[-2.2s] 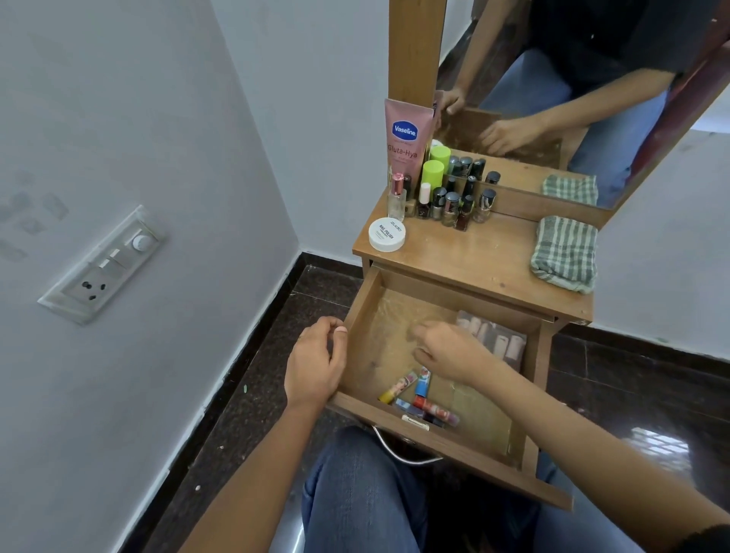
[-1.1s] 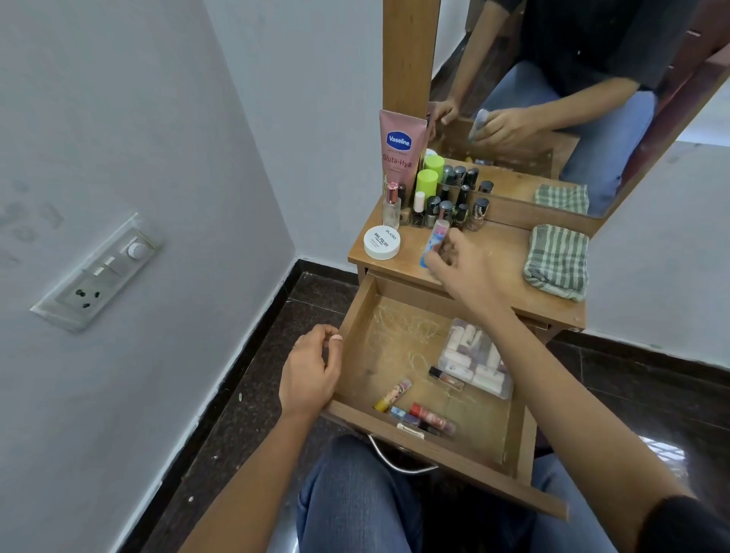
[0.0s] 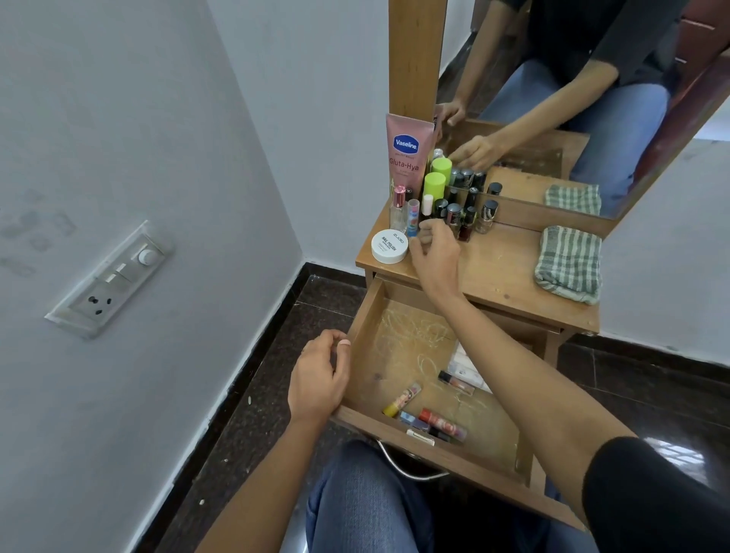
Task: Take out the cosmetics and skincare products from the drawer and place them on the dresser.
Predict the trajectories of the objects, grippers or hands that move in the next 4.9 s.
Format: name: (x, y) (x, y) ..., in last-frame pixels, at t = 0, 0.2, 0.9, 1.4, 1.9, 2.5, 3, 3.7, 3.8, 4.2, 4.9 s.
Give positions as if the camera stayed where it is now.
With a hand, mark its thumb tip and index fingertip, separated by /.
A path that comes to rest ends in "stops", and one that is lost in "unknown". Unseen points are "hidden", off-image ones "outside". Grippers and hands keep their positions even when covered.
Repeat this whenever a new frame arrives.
slim beige makeup tube with black cap: (455, 382) (455, 382) (442, 377) (443, 275) (439, 236) (423, 223) stops
yellow lip balm tube: (401, 399) (401, 399) (401, 399) (401, 399) (401, 399) (401, 399) (401, 399) (396, 397) (402, 377) (441, 243) (434, 221)
right hand: (416, 239)/(420, 229) (419, 304)/(419, 308) (433, 371)/(440, 367) (432, 279)/(430, 272) (431, 251)/(430, 243) (423, 235)/(427, 226) (412, 262)/(412, 258) (411, 387)/(402, 386) (411, 368)/(405, 367) (443, 236)/(444, 239) (431, 234)/(437, 227)

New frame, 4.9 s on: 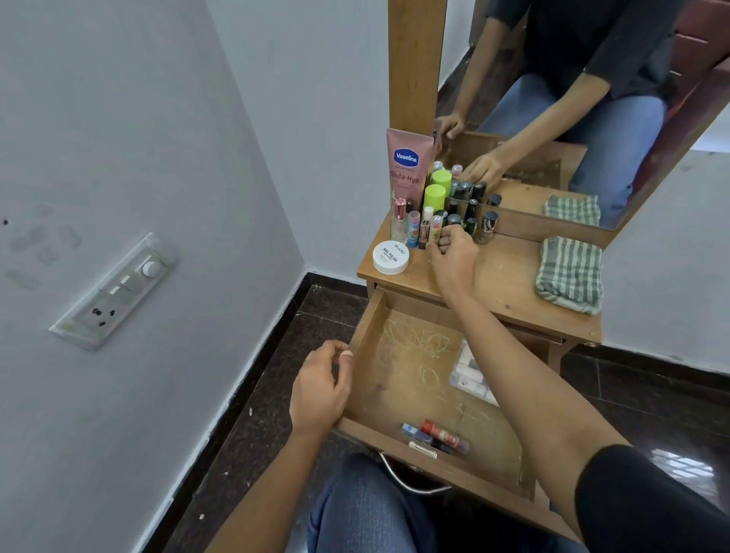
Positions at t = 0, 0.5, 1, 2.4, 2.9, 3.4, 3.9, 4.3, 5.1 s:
red lip balm tube: (445, 437) (445, 437) (440, 434) (444, 241) (444, 234) stops
small dark spray bottle with blue label: (423, 437) (423, 437) (423, 437) (423, 437) (423, 437) (423, 437) (416, 433) (415, 424) (462, 254)
right hand: (432, 245)/(437, 238) (435, 257)/(441, 247) (459, 430)/(450, 413) (440, 256)/(444, 248) (442, 248)/(450, 241) (421, 384)/(420, 389) (425, 438)/(424, 436) (424, 423)/(424, 418) (460, 263)/(465, 251)

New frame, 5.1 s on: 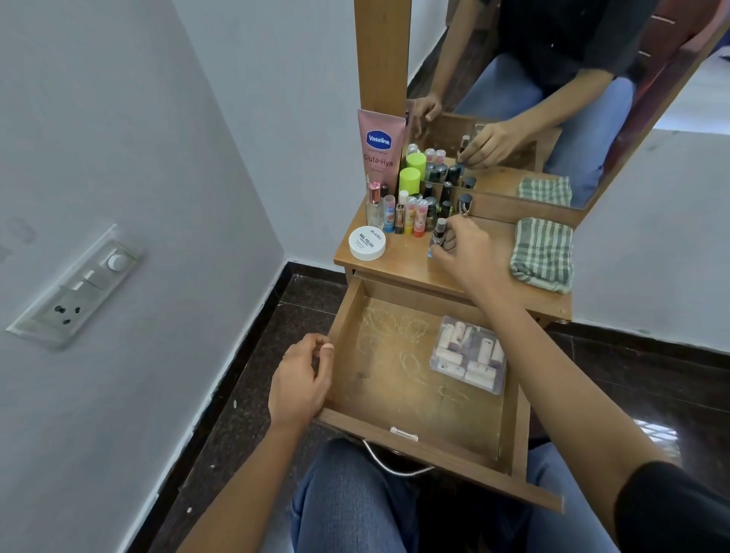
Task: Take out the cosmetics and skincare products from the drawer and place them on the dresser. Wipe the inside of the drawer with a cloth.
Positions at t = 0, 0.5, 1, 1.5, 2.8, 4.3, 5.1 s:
small dark spray bottle with blue label: (437, 237) (433, 219) stops
clear plastic box of false nails: (469, 355) (469, 355) (469, 355) (473, 351) (465, 275) (463, 257) (461, 258)
right hand: (436, 247)/(441, 235) (431, 238)/(443, 223) (427, 295)/(432, 290) (480, 383)/(452, 352) (472, 294)/(455, 293) (465, 292)/(455, 272) (526, 278)/(537, 254)

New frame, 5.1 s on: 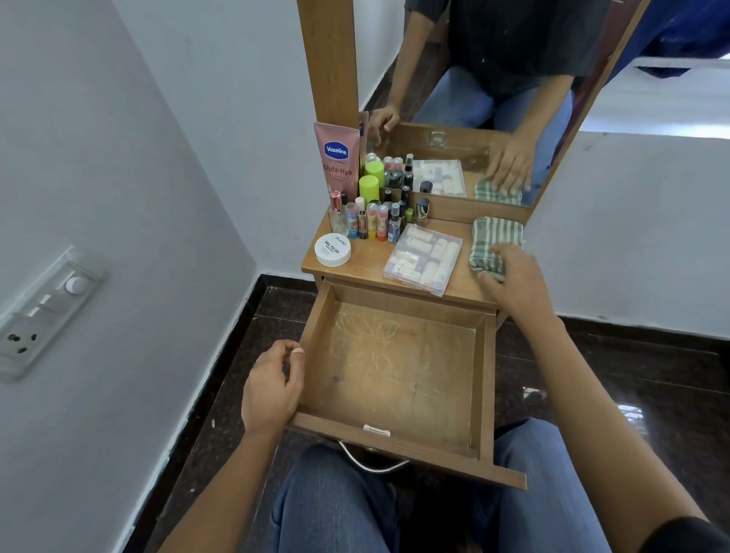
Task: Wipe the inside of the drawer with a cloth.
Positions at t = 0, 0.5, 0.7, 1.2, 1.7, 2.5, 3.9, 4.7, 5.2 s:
green checked cloth: (496, 244) (501, 244) (502, 262) (454, 328) (452, 339) (448, 341) (436, 343) (443, 346) (435, 344)
right hand: (483, 273)/(492, 250) (517, 266)/(515, 255) (523, 275)/(524, 268) (462, 367)/(462, 359) (433, 360)/(454, 332) (432, 365)/(451, 326) (421, 363)/(435, 325) (426, 369)/(443, 328) (422, 362)/(434, 324)

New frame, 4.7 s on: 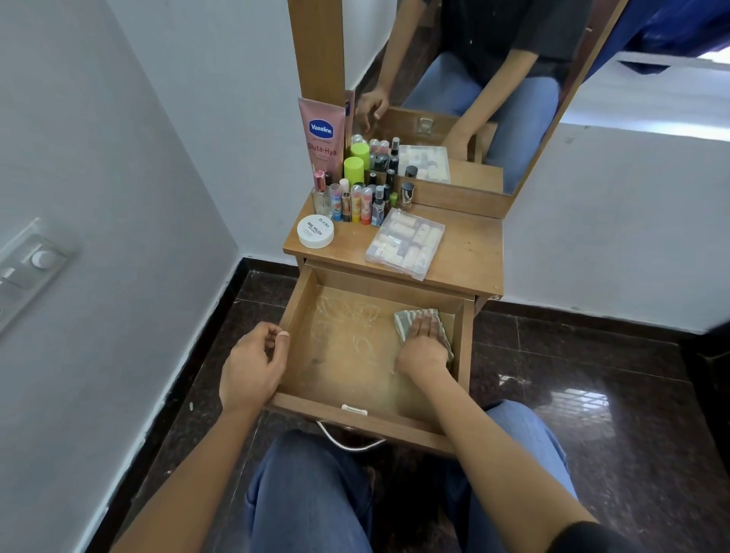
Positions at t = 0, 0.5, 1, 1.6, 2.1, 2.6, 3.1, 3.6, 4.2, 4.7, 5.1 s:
green checked cloth: (422, 330) (415, 328) (411, 326) (401, 323) (394, 321) (387, 320) (389, 321) (383, 327) (377, 320) (374, 327) (352, 329)
left hand: (282, 332)/(283, 340) (280, 331)/(283, 340) (280, 331)/(282, 340) (280, 333)/(283, 340) (282, 332)/(284, 339) (283, 332)/(284, 338) (283, 332)/(284, 338) (290, 332)/(277, 314) (291, 333)/(279, 317) stops
right hand: (405, 351)/(423, 312) (402, 345)/(414, 308) (398, 343)/(408, 307) (396, 344)/(398, 305) (389, 341)/(391, 303) (380, 340)/(383, 303) (388, 340)/(385, 302) (388, 347)/(381, 309) (381, 338)/(372, 303) (383, 339)/(368, 309) (362, 343)/(343, 309)

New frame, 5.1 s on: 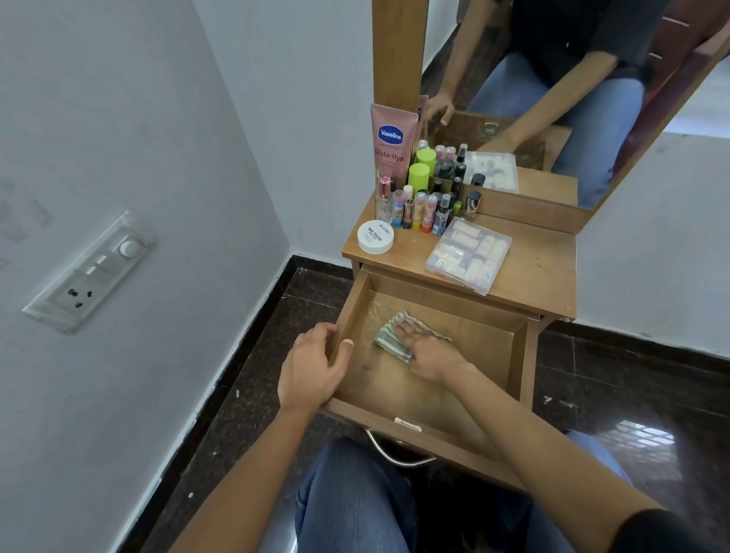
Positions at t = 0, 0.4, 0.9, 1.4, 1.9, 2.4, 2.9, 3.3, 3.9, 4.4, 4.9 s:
green checked cloth: (404, 337) (393, 321) (391, 317) (390, 315) (397, 316) (382, 332) (386, 311) (384, 314) (389, 312) (385, 335) (376, 354)
right hand: (414, 353)/(396, 317) (406, 338)/(387, 303) (400, 332)/(384, 299) (399, 328)/(386, 296) (411, 329)/(390, 298) (393, 346)/(365, 313) (388, 324)/(371, 291) (393, 331)/(367, 300) (395, 324)/(372, 293) (399, 343)/(363, 322) (380, 368)/(350, 338)

